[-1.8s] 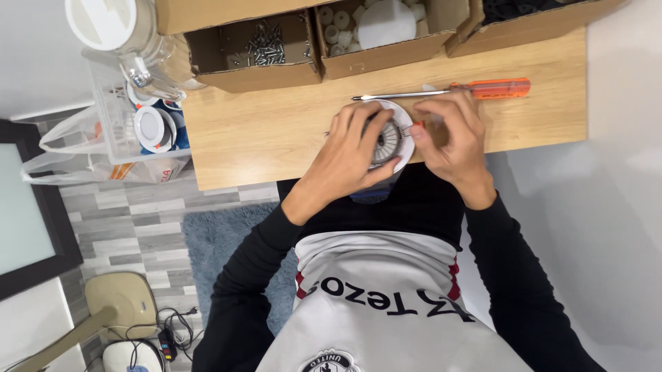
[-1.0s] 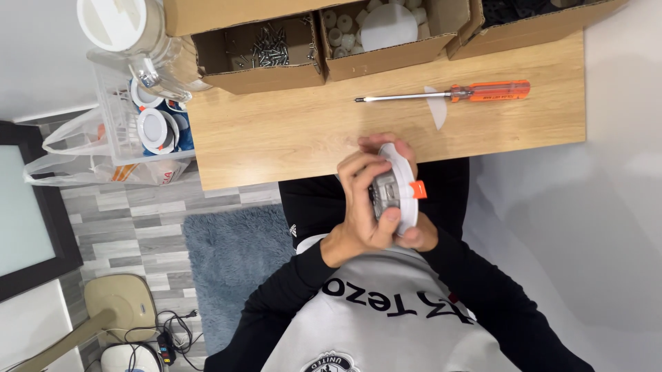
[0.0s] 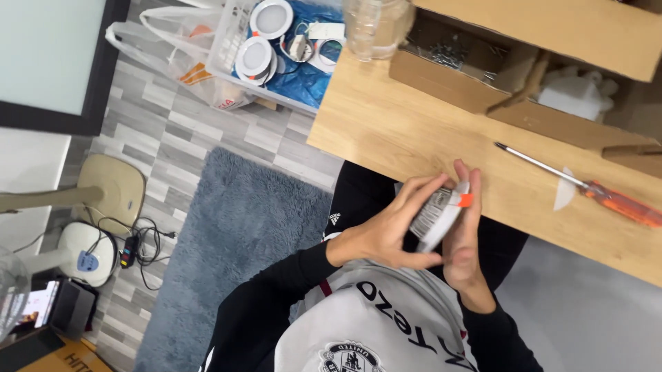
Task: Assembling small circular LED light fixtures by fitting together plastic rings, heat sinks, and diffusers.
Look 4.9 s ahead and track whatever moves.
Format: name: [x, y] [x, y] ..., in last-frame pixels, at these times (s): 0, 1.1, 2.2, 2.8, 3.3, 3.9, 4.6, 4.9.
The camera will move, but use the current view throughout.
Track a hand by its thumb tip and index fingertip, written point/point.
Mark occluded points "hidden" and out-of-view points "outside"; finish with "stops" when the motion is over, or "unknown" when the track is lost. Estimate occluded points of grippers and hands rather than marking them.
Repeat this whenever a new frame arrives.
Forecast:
assembled white LED downlight with orange clips: [439, 215] [276, 23] [283, 21] stops
white plastic ring: hidden hidden hidden hidden hidden [459, 178] [487, 194] [491, 198]
left hand: [437, 264]/[442, 176] [279, 33]/[284, 35] outside outside outside [435, 149]/[439, 136] [471, 169]/[477, 160] [471, 171]/[475, 164]
right hand: [467, 260]/[478, 171] [446, 178]/[451, 172] [455, 184]/[459, 178] [459, 195]/[467, 185] [454, 194]/[461, 184] [602, 187]/[600, 174] [564, 97]/[618, 152] [554, 91]/[613, 152]

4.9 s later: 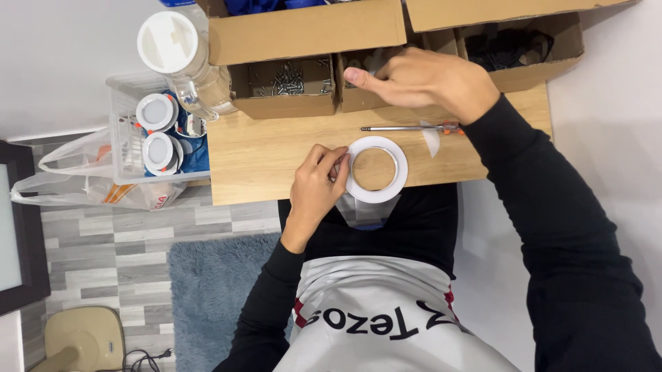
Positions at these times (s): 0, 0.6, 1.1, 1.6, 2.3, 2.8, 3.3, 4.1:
white diffuser disc: hidden hidden [415, 99] [380, 155] [376, 165] stops
left hand: [346, 156]/[347, 150] [348, 156]/[348, 153] [345, 155]/[345, 148] [392, 184]/[376, 144] [378, 189]/[370, 155] [376, 191]/[373, 159] [377, 191]/[374, 163] [380, 182]/[369, 173]
right hand: [345, 72]/[412, 94] [358, 82]/[412, 72] [427, 93]/[440, 103] [394, 148]/[403, 137] [430, 131]/[423, 132] [422, 135]/[416, 134] [420, 136]/[414, 135] [414, 138]/[410, 138]

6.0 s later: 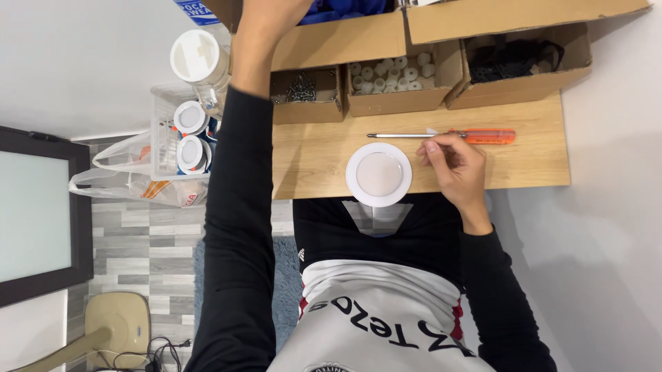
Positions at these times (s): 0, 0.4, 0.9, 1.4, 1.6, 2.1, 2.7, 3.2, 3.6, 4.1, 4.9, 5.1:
gray finned heat sink with orange clips: hidden [380, 148] [381, 170] [375, 170] [375, 170] [375, 172] [376, 172] stops
left hand: outside [373, 137]/[380, 108] [378, 166]/[379, 142] [368, 177]/[366, 151] [369, 176]/[367, 152] [369, 177]/[368, 155] [370, 177]/[369, 154] [368, 177]/[367, 156] [369, 177]/[367, 157] [370, 178]/[360, 149] [397, 188]/[401, 158] [398, 186]/[401, 158]
right hand: [428, 143]/[423, 145] [448, 156]/[440, 143] [394, 159]/[394, 143] [382, 174]/[385, 150] [384, 174]/[386, 150] [384, 176]/[384, 153] [386, 176]/[385, 155] [385, 175]/[385, 153] [386, 177]/[386, 156] [385, 175]/[386, 154] [407, 172]/[417, 151] [421, 170]/[428, 151]

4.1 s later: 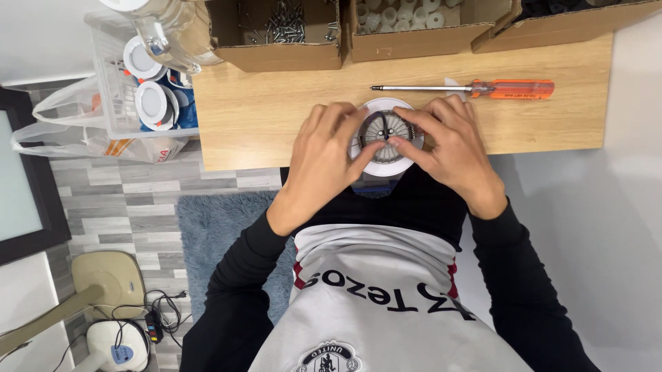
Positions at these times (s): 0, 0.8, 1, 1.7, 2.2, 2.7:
white plastic ring: [386, 137] [390, 134] [393, 133] [414, 186] [399, 192] [410, 215]
gray finned heat sink with orange clips: [386, 136] [387, 134] [389, 133] [391, 185] [381, 191] [390, 217]
left hand: [379, 144]/[368, 108] [409, 155]/[416, 118] [410, 153]/[416, 118] [409, 202]/[408, 152] [381, 205]/[394, 161] [397, 246]/[396, 184]
right hand: [395, 140]/[397, 114] [427, 140]/[441, 112] [445, 138]/[453, 113] [379, 240]/[424, 135] [381, 244]/[408, 141] [420, 218]/[386, 163]

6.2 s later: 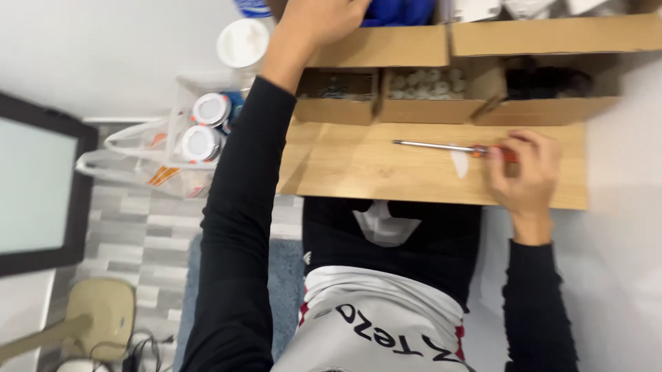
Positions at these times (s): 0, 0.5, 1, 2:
blue and black socket: hidden hidden [398, 80] [412, 187]
right hand: [496, 146]/[503, 145] [503, 145]/[507, 143] [527, 86]/[529, 86] [552, 101]/[553, 106]

